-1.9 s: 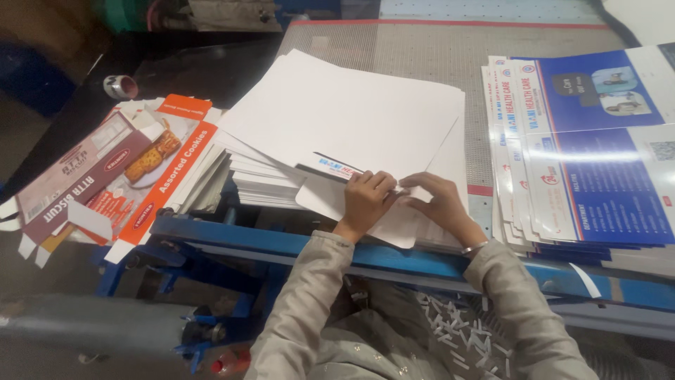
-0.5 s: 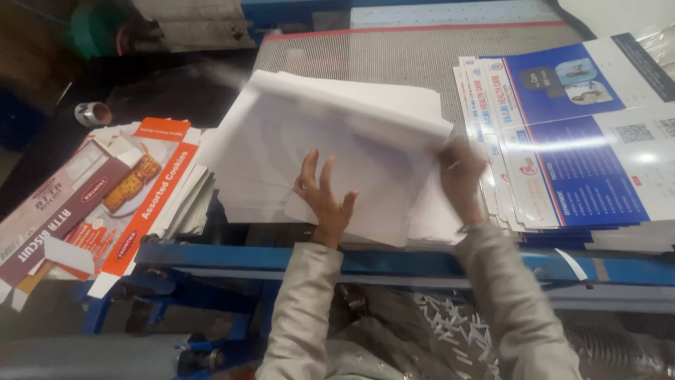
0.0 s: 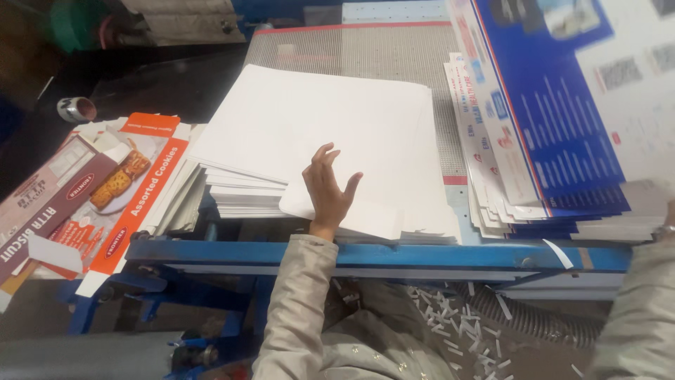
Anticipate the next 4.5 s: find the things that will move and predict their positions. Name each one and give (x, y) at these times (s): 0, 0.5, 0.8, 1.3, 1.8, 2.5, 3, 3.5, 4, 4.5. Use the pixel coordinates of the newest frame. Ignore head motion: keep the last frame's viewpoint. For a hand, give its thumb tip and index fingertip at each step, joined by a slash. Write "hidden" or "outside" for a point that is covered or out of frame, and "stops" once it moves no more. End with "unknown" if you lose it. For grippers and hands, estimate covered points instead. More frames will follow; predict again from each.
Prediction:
printed health care folder sheet with white back: (451, 125) (562, 118) stops
printed health care folder sheet with white back: (322, 142) (322, 142) (331, 141) (325, 139) (324, 137) (323, 129) (321, 132) (317, 133) (312, 138) (320, 131)
left hand: (362, 172)/(338, 151) (395, 236)/(382, 197) (397, 249)/(385, 197) (390, 245)/(386, 202) (384, 187)/(381, 182) (381, 193)/(381, 188) (381, 193)/(381, 185) (384, 191)/(380, 189) (392, 193)/(386, 190) (341, 184)/(333, 175)

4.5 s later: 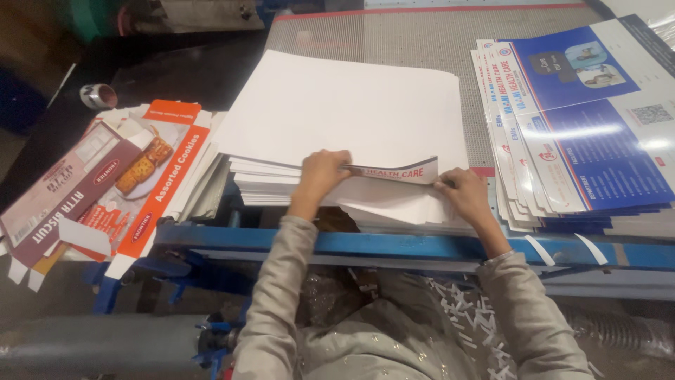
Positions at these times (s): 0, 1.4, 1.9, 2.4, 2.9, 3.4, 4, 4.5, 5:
left hand: (363, 172)/(354, 163) (375, 158)/(369, 134) (411, 152)/(404, 130) (411, 155)/(406, 133) (406, 159)/(403, 144) (407, 175)/(407, 144) (414, 169)/(409, 145) (396, 176)/(398, 166) (343, 171)/(346, 160)
right hand: (435, 184)/(439, 182) (382, 145)/(392, 112) (442, 150)/(446, 152) (434, 155)/(446, 143) (397, 129)/(393, 105) (390, 162)/(386, 129) (429, 199)/(425, 174) (444, 181)/(437, 178) (437, 183)/(435, 176)

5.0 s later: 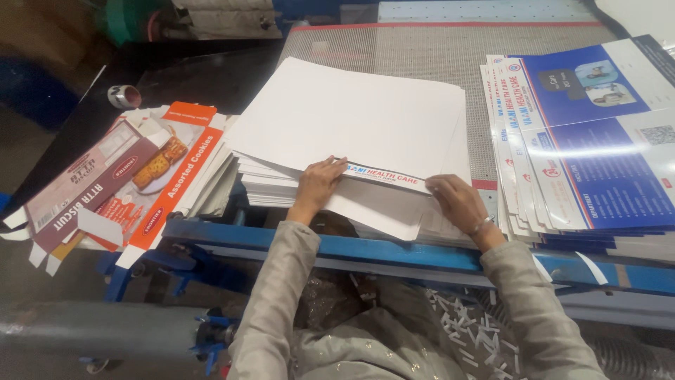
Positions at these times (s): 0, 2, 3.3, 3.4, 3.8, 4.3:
printed health care folder sheet with white back: (353, 127) hidden (599, 130) stops
printed health care folder sheet with white back: hidden (351, 133) (345, 124) stops
left hand: (344, 177)/(347, 166) (403, 220)/(389, 173) (407, 177)/(409, 170) (407, 177)/(410, 172) (407, 180)/(411, 175) (404, 174)/(407, 169)

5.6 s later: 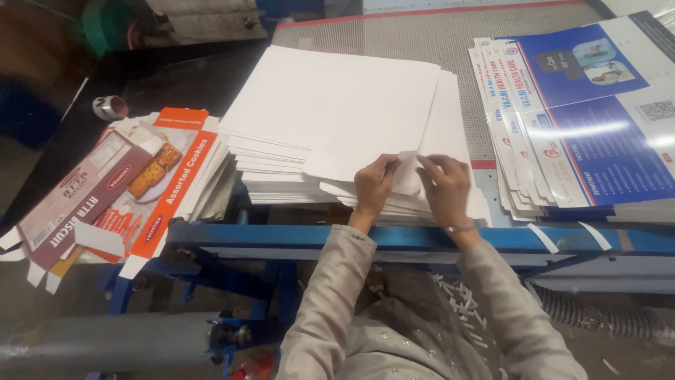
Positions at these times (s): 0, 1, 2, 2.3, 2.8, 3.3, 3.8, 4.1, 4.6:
printed health care folder sheet with white back: (335, 116) (332, 119) (336, 107) (332, 114) (344, 112) (348, 111) (351, 108) (352, 105) (358, 96)
left hand: (398, 161)/(395, 158) (356, 154)/(348, 135) (396, 159)/(386, 130) (397, 157)/(384, 129) (408, 166)/(402, 140) (348, 163)/(353, 153) (372, 170)/(366, 148) (423, 158)/(414, 160) (423, 160)/(417, 158)
right hand: (420, 171)/(421, 160) (427, 165)/(436, 170) (383, 149)/(386, 122) (385, 125)/(388, 103) (418, 179)/(412, 163) (417, 170)/(417, 170) (421, 156)/(419, 153) (419, 159)/(421, 159) (419, 162)/(423, 161)

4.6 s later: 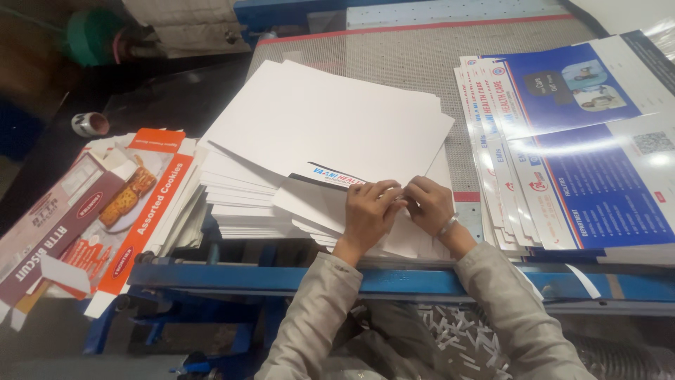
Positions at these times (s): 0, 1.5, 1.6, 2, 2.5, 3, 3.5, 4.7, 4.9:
printed health care folder sheet with white back: (332, 129) hidden (588, 132) stops
printed health care folder sheet with white back: hidden (324, 150) (324, 150) (325, 148) (319, 148) (322, 140) (320, 142) (311, 151) (305, 149)
left hand: (402, 199)/(396, 195) (380, 237)/(364, 193) (378, 254)/(363, 202) (372, 218)/(368, 208) (371, 206)/(369, 200) (371, 208)/(373, 202) (369, 205)/(369, 198) (378, 210)/(374, 207) (382, 217)/(379, 205)

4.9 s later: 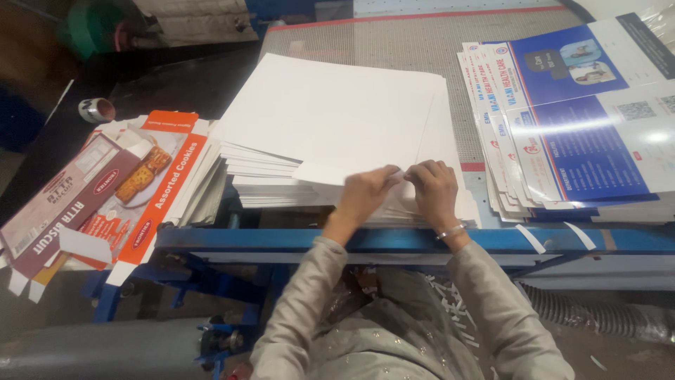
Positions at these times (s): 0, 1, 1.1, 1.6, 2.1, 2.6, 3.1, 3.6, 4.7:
printed health care folder sheet with white back: (329, 119) (320, 132) (320, 133) (320, 135) (320, 136) (327, 135) (334, 127) (335, 123) (348, 113)
left hand: (398, 181)/(395, 171) (387, 173)/(380, 145) (385, 176)/(384, 148) (384, 180)/(385, 155) (380, 177)/(384, 159) (396, 178)/(387, 153) (363, 180)/(365, 167) (339, 181)/(339, 161) (423, 168)/(409, 177)
right hand: (409, 176)/(412, 175) (367, 176)/(361, 151) (349, 178)/(350, 143) (371, 182)/(372, 141) (374, 159)/(376, 124) (425, 190)/(419, 174) (425, 183)/(423, 178) (424, 175)/(417, 165) (418, 178)/(421, 176)

